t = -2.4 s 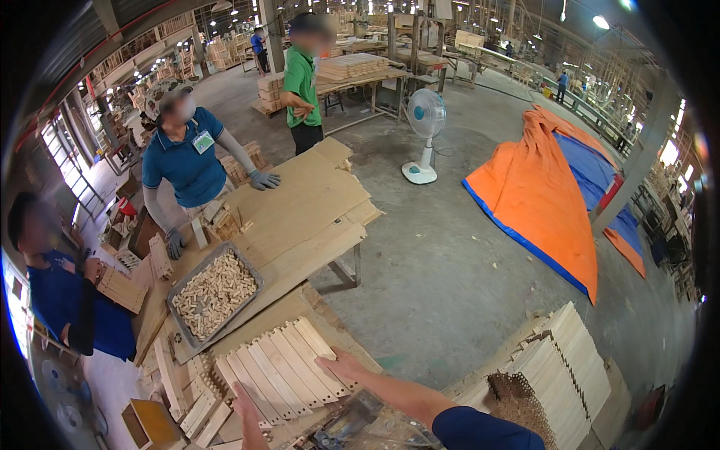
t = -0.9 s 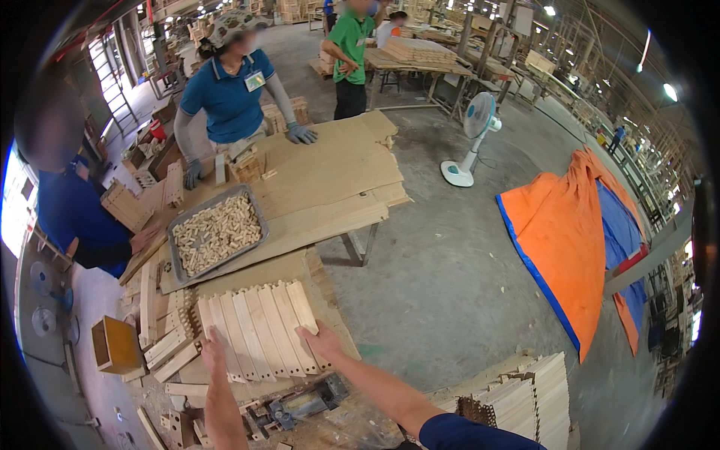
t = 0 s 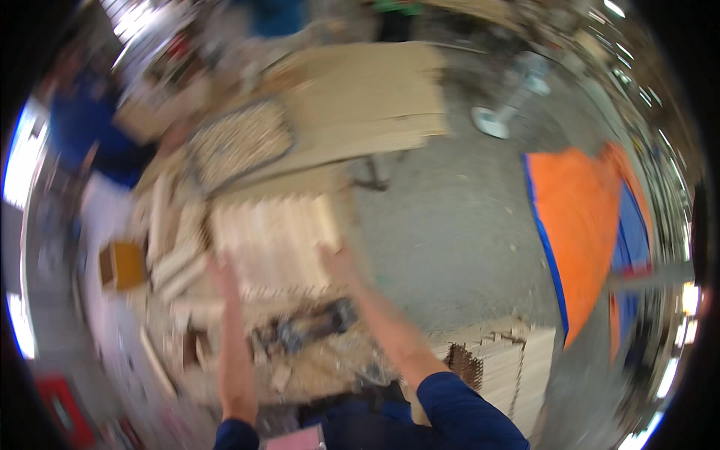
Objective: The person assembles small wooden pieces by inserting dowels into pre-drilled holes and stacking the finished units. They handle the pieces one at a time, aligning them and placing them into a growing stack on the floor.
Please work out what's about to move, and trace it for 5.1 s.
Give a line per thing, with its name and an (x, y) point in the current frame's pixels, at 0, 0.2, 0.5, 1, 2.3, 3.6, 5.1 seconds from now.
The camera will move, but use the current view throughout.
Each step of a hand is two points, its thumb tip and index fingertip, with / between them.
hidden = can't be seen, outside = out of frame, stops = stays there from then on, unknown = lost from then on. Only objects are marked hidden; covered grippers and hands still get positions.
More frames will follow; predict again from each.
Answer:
bundle of doweled wooden slats: (302, 244) (325, 240) (323, 242) (323, 242) (315, 240) (345, 248) (441, 334)
bundle of doweled wooden slats: (243, 250) (259, 248) stops
left hand: (224, 253)/(207, 252) (281, 292)/(279, 292) (302, 282)/(304, 280) (305, 274)/(306, 270) (299, 266)/(298, 266) (326, 246)/(332, 246) (412, 319)/(417, 300)
right hand: (320, 245)/(334, 240) (335, 239)/(351, 233) (333, 241)/(348, 234) (335, 240)/(345, 234) (324, 237)/(338, 231) (362, 238)/(365, 234) (468, 351)/(460, 327)

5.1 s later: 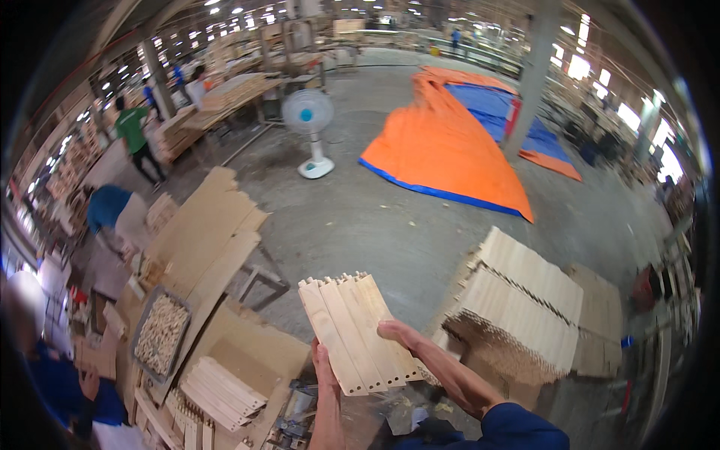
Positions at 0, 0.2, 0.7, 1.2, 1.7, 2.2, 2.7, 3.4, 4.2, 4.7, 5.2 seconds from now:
bundle of doweled wooden slats: (356, 334) (412, 348) (507, 415) (492, 412) (484, 398) (478, 386) (483, 388) (485, 385) (489, 377) stops
left hand: (319, 345)/(324, 333) (372, 360)/(378, 344) (493, 404)/(496, 402) (495, 393)/(492, 399) (497, 383)/(491, 389) (491, 376)/(480, 375) (469, 382)/(460, 379) (475, 383)/(469, 383) (481, 375)/(475, 375) stops
right hand: (379, 324)/(369, 317) (442, 343)/(425, 323) (525, 416)/(518, 406) (499, 420)/(495, 415) (487, 406)/(481, 403) (478, 393)/(472, 389) (477, 392)/(467, 389) (493, 395)/(485, 395) (499, 384)/(488, 386) (505, 387)/(501, 391) (510, 376)/(506, 381)

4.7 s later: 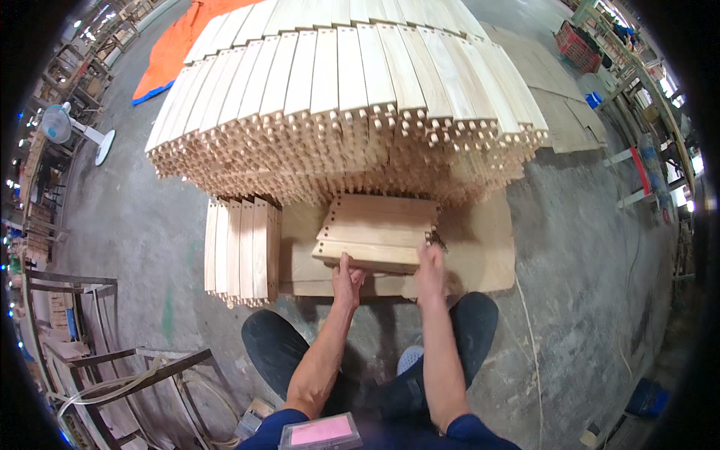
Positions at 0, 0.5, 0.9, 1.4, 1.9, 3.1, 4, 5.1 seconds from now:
bundle of doweled wooden slats: (377, 232) (384, 230) (340, 250) (338, 242) (317, 248) (313, 245) (312, 245) (323, 234)
left hand: (342, 248)/(352, 256) (358, 249)/(360, 251) (301, 250)/(311, 249) (299, 225)/(286, 223) (217, 233)/(224, 237) (226, 302)/(243, 282) (275, 305)/(296, 284) (290, 308)/(265, 290)
right hand: (420, 242)/(423, 254) (433, 210)/(437, 222) (385, 263)/(385, 265) (358, 240)/(372, 238) (322, 253)/(349, 247) (320, 252)/(348, 250) (320, 254)/(349, 251) (411, 185)/(400, 186)

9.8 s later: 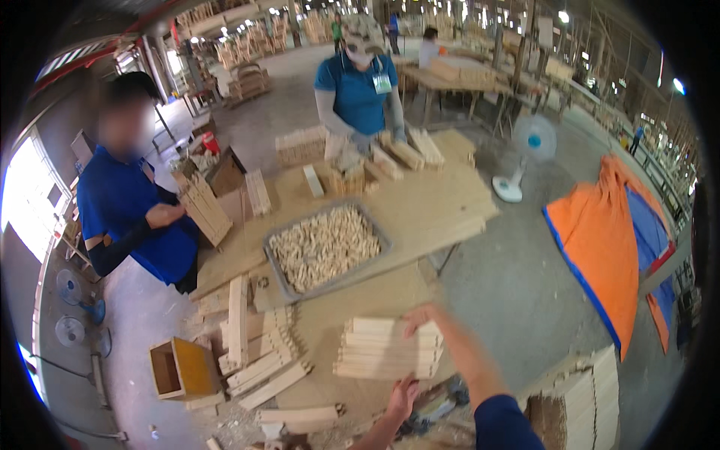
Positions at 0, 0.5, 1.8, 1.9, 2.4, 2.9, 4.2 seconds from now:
bundle of doweled wooden slats: (389, 348) (414, 347) (385, 371) (388, 387) outside hidden outside
left hand: (406, 372)/(410, 369) (376, 325)/(367, 308) (309, 350)/(325, 350) (300, 357)/(317, 353) outside/(371, 424) outside outside
right hand: (402, 343)/(399, 323) (362, 384)/(364, 385) (366, 368)/(377, 361) (364, 373)/(376, 362) outside/(460, 442) outside outside

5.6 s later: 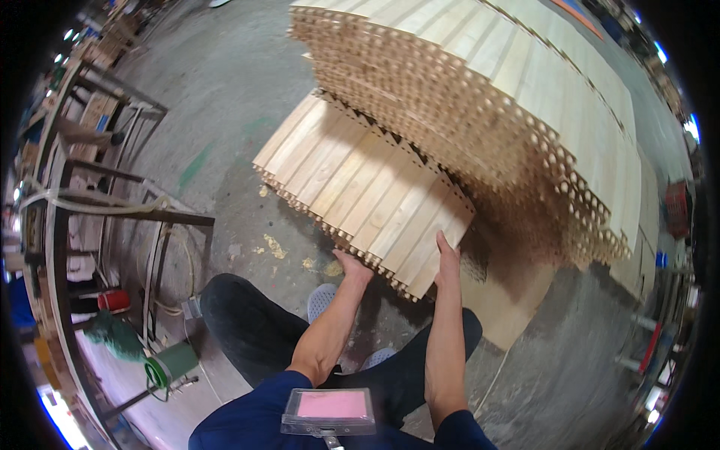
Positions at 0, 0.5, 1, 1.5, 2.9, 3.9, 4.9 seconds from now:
bundle of doweled wooden slats: (424, 237) (420, 231) (418, 237) (403, 233) (413, 260) stops
single doweled wooden slat: (55, 321) (55, 321) (55, 321) (55, 321) (55, 321) (41, 295) (66, 340)
left hand: (332, 248)/(360, 240) (311, 229)/(330, 225) (291, 219)/(316, 213) (302, 241)/(322, 242) (88, 413)/(92, 420) (40, 310)/(37, 296) (58, 347)/(56, 321)
right hand: (439, 231)/(445, 228) (443, 232)/(444, 229) (438, 231)/(449, 237) (441, 230)/(429, 228) (129, 404)/(147, 407) (99, 378)/(116, 379) (65, 320)/(70, 302)

